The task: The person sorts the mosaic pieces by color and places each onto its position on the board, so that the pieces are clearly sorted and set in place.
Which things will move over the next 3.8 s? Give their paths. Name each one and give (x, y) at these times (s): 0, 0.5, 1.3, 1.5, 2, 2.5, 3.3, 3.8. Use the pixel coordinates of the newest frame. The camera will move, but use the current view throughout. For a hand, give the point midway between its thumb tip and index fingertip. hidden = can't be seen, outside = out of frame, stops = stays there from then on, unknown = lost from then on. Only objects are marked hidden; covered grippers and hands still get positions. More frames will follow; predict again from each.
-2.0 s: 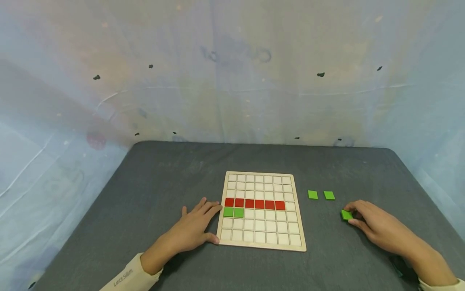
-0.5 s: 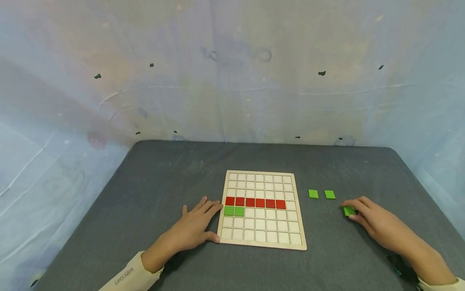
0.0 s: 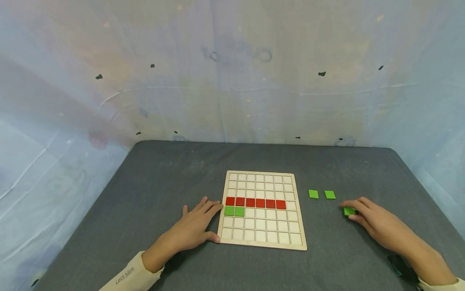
green square mosaic tile: (349, 211) (345, 211) (330, 213) (328, 213) (320, 215) (311, 216) (296, 211) (280, 205)
right hand: (343, 213) (339, 214) (324, 217) (321, 216) (314, 218) (304, 220) (291, 215) (274, 210)

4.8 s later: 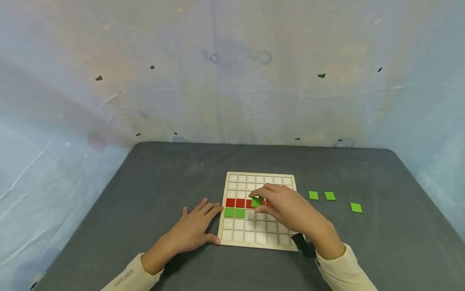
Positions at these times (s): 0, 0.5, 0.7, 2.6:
green square mosaic tile: (256, 202) (254, 206) (254, 206) (250, 214)
right hand: (250, 207) (248, 209) (249, 209) (248, 216)

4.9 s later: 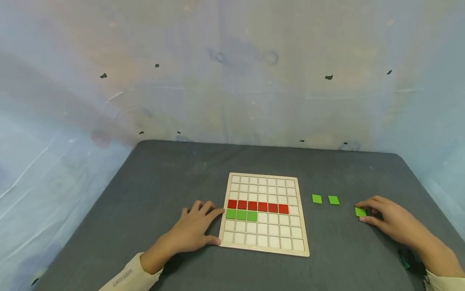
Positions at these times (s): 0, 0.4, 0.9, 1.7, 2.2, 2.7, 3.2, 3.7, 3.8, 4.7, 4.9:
green square mosaic tile: (360, 212) (360, 213) (361, 213) (361, 214) (362, 213) (362, 211) (361, 212) (359, 211) (357, 211) (347, 213) (344, 214)
right hand: (356, 216) (357, 215) (357, 216) (358, 216) (358, 215) (355, 213) (355, 214) (353, 213) (352, 213) (341, 216) (337, 217)

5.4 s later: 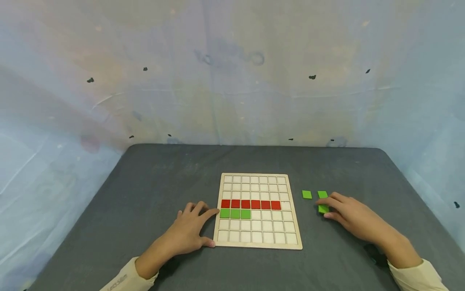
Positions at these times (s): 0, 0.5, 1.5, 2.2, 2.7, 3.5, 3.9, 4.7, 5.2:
green square mosaic tile: (323, 209) (311, 206) (271, 204) (258, 212) stops
right hand: (318, 212) (305, 209) (267, 209) (252, 215) (254, 217) (252, 219) (252, 218) (256, 217) (283, 205)

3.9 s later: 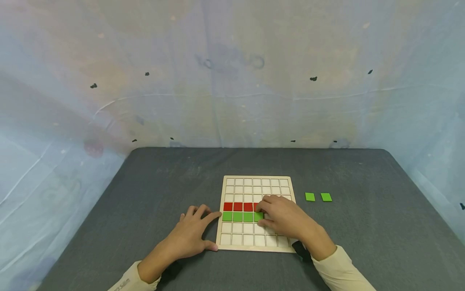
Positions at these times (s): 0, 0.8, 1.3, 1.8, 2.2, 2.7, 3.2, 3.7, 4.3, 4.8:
green square mosaic tile: (326, 197) (326, 197) (326, 197) (326, 197) (326, 197) (326, 197) (327, 197) (328, 190) (323, 188) (306, 186)
right hand: (254, 220) (258, 220) (285, 207) (315, 197) (322, 198) (322, 198) (322, 198) (324, 190) (319, 188) (302, 188)

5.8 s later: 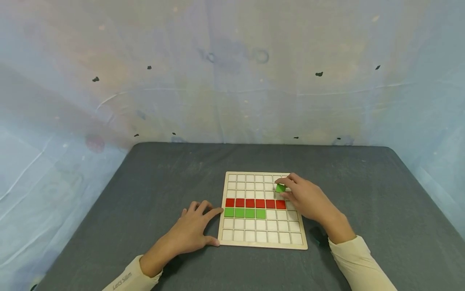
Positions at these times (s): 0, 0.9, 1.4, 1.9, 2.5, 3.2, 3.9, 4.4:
green square mosaic tile: (280, 188) (277, 198) (275, 205) (272, 214) stops
right hand: (275, 191) (272, 201) (269, 209) (268, 217) (268, 218) (267, 218) (267, 218) (272, 214)

